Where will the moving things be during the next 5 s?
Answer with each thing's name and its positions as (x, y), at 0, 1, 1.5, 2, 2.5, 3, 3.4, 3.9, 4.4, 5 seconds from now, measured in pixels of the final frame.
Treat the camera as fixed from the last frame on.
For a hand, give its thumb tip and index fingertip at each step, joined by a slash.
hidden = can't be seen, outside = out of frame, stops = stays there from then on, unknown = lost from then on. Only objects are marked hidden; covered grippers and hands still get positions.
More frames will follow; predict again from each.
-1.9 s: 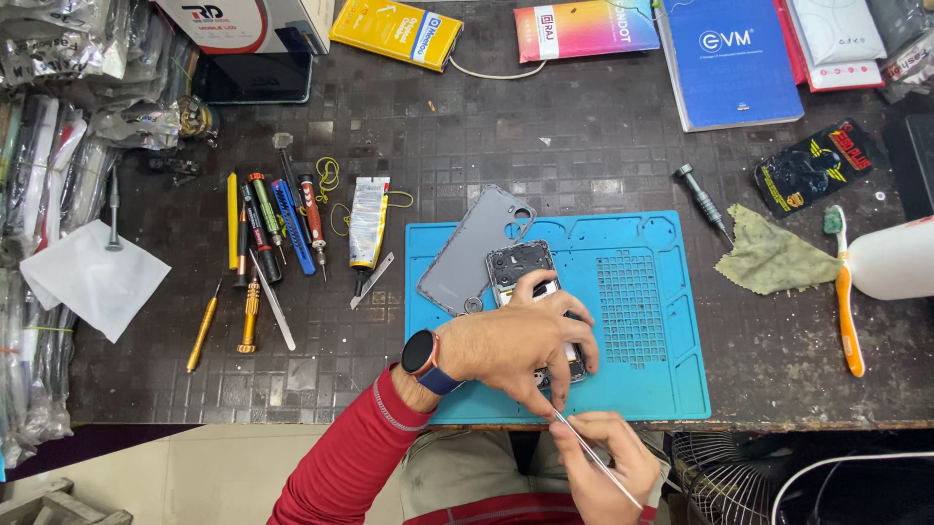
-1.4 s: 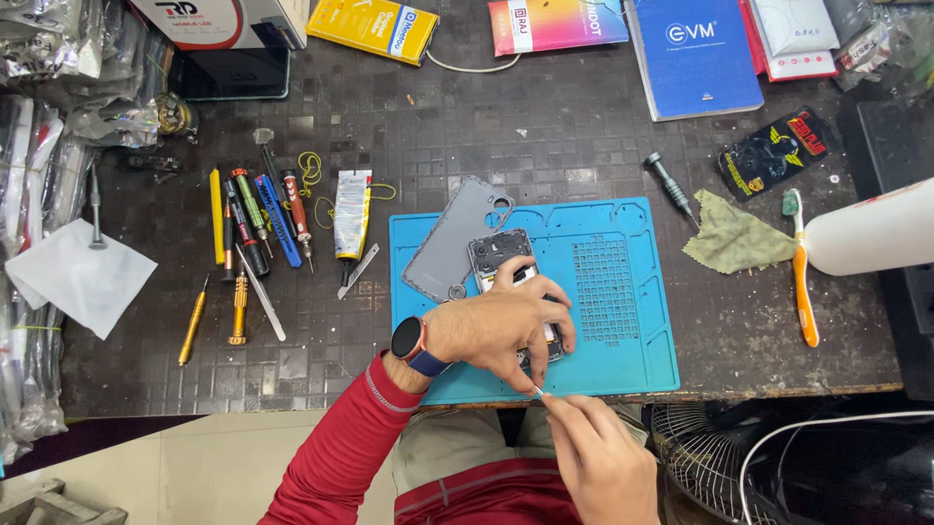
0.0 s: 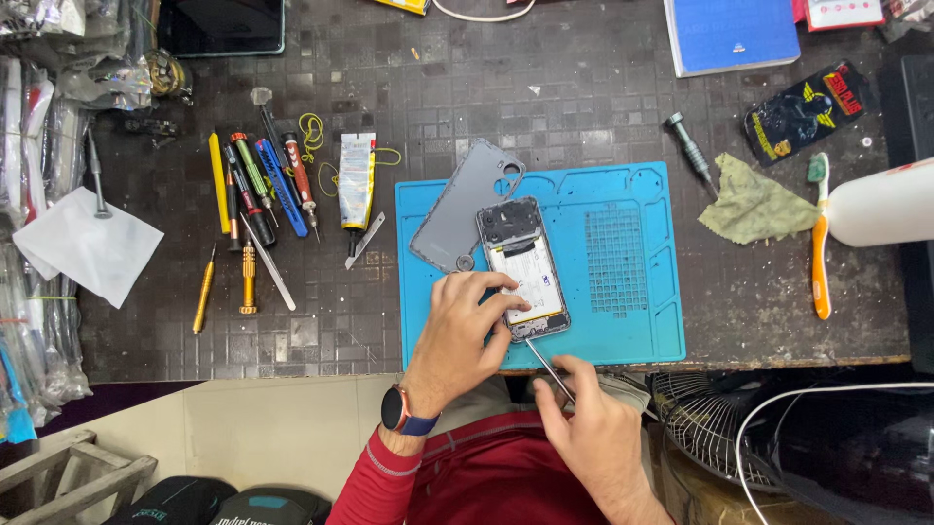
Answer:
right hand: (549, 381)/(561, 367) (554, 378)/(565, 370) (553, 381)/(567, 376) (559, 382)/(568, 379) (560, 381)/(574, 374) (560, 380)/(571, 378) (564, 380)/(581, 384) (561, 382)/(578, 389) (567, 381)/(573, 374) (550, 383)/(566, 369)

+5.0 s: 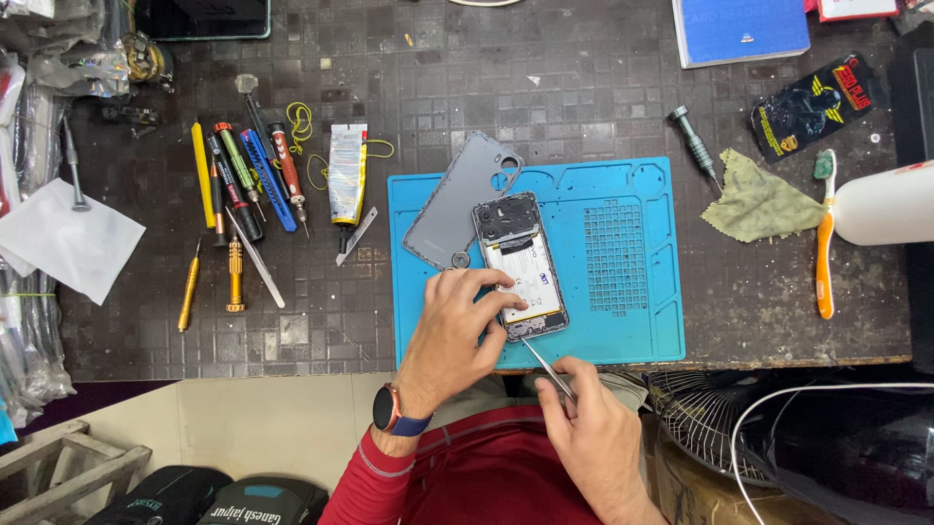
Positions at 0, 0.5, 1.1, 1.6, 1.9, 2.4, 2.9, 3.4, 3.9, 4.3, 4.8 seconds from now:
right hand: (546, 382)/(562, 367) (540, 382)/(555, 370) (543, 381)/(556, 373) (536, 384)/(546, 374) stops

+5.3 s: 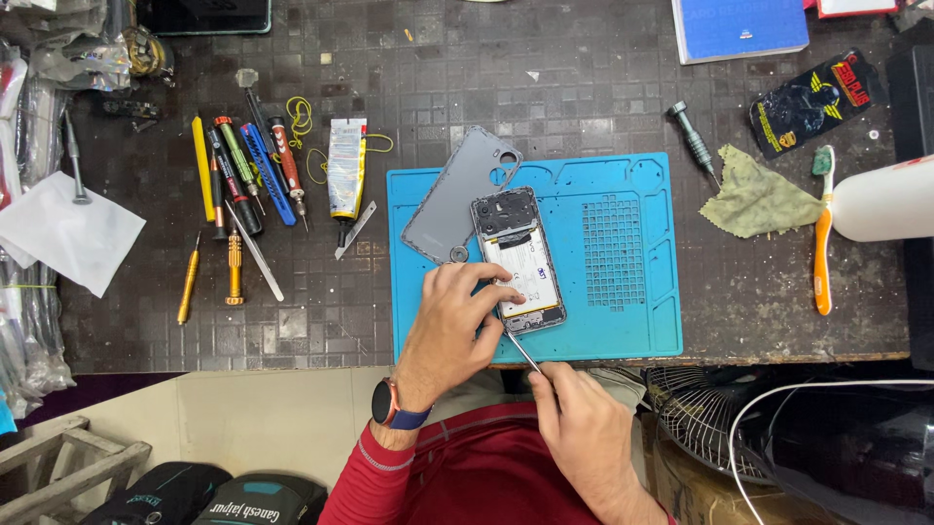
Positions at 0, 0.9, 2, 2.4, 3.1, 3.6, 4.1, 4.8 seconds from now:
silver metal tweezers: (536, 369) (532, 370) (527, 368) (554, 363) (543, 379) (562, 398) (562, 424) (673, 393)
left hand: (487, 318)/(513, 299) (487, 319)/(512, 301) (486, 317)/(514, 299) (501, 323)/(511, 310) (509, 372)/(506, 367) (516, 395)/(508, 392) (502, 417)/(494, 414) (393, 292)/(385, 293)
right hand: (533, 378)/(544, 374) (529, 377)/(542, 378) (532, 371)/(540, 371) (543, 364)/(554, 356) (551, 394)/(548, 366) (563, 406)/(561, 379) (561, 427)/(564, 407) (664, 387)/(676, 373)

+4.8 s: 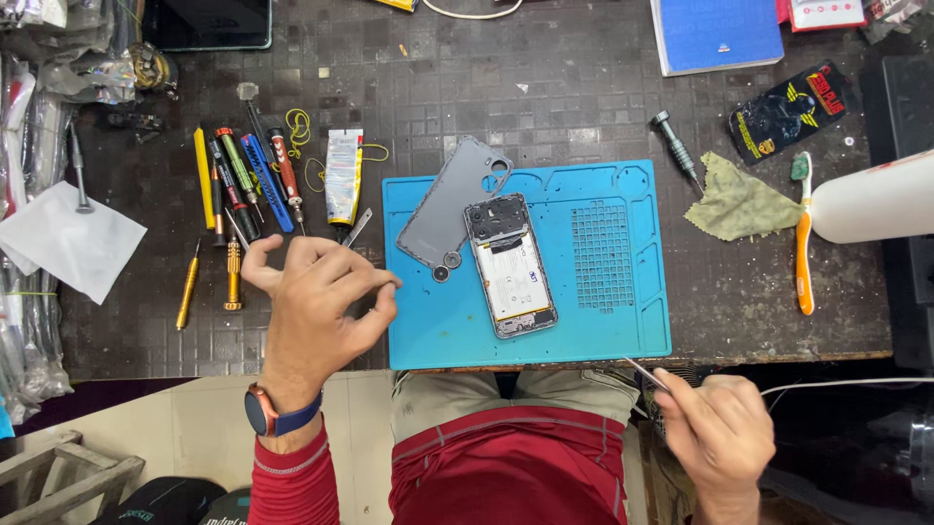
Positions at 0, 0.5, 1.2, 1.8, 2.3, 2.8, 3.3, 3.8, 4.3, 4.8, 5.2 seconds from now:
silver metal tweezers: (664, 388) (644, 377) (640, 362) (615, 369) (613, 394) (600, 390) (589, 392) (592, 380) (596, 377) (591, 371) (599, 371)
left hand: (395, 288)/(387, 289) (397, 248)/(375, 261) (537, 293)/(492, 199) (541, 317)/(509, 212) stops
right hand: (655, 382)/(666, 368) (631, 369)/(640, 360) (579, 376)/(634, 327) (595, 354)/(612, 346) (577, 361)/(612, 371) (568, 359)/(603, 369) (563, 356)/(594, 373) (563, 347)/(595, 361) (567, 340)/(598, 357) stops

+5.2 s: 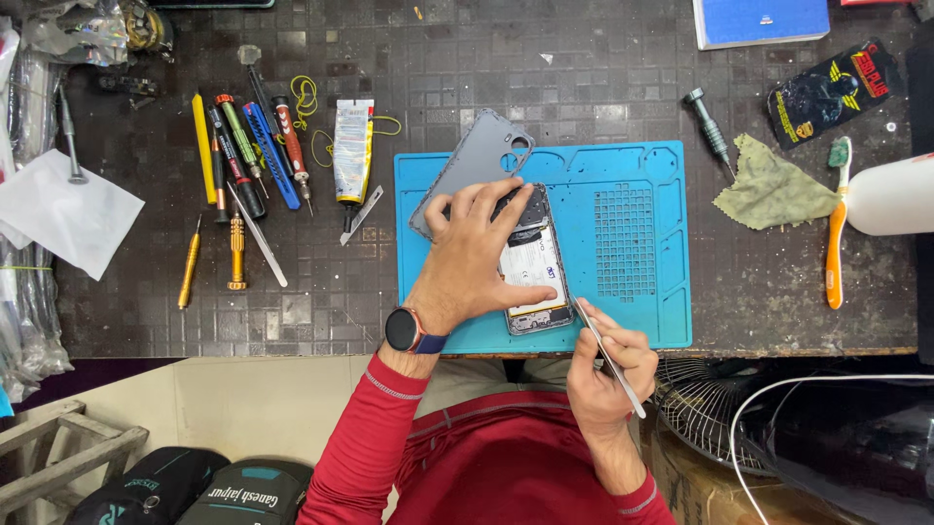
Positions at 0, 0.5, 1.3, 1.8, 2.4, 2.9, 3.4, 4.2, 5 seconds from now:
silver metal tweezers: (611, 362) (609, 359) (634, 344) (647, 325) (602, 298) stops
left hand: (552, 299)/(527, 189) (555, 298)/(533, 196) (594, 315)/(594, 293) (594, 314)/(586, 304) (591, 326)/(589, 287) (576, 344)/(577, 246) stops
right hand: (584, 326)/(613, 344) (584, 330)/(609, 347) (605, 328)/(621, 329) (639, 316)/(693, 302) (622, 310)/(607, 287) (617, 306)/(609, 289) (612, 305)/(605, 288) (610, 312)/(610, 297) (619, 320)/(605, 297)

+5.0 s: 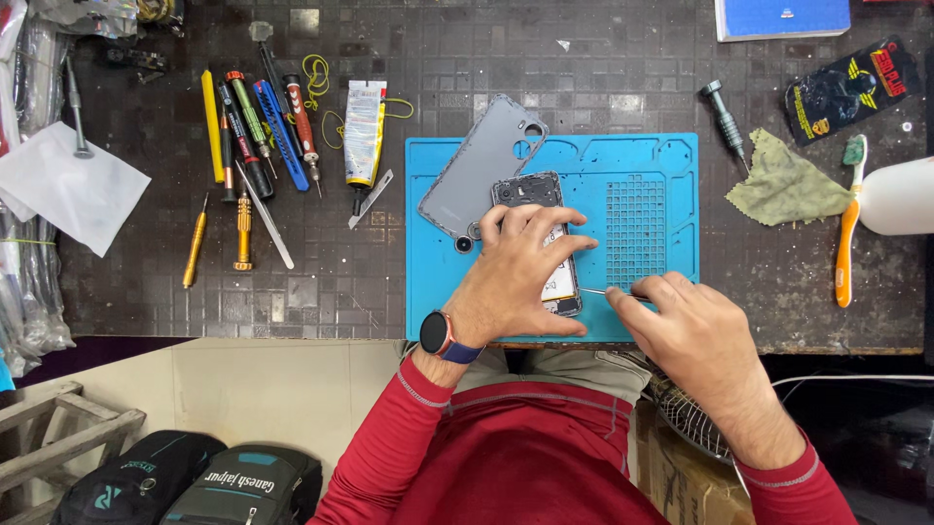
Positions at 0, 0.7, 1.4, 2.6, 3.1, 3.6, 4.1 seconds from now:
right hand: (630, 317)/(617, 293) (623, 301)/(617, 279) (625, 300)/(619, 283) stops

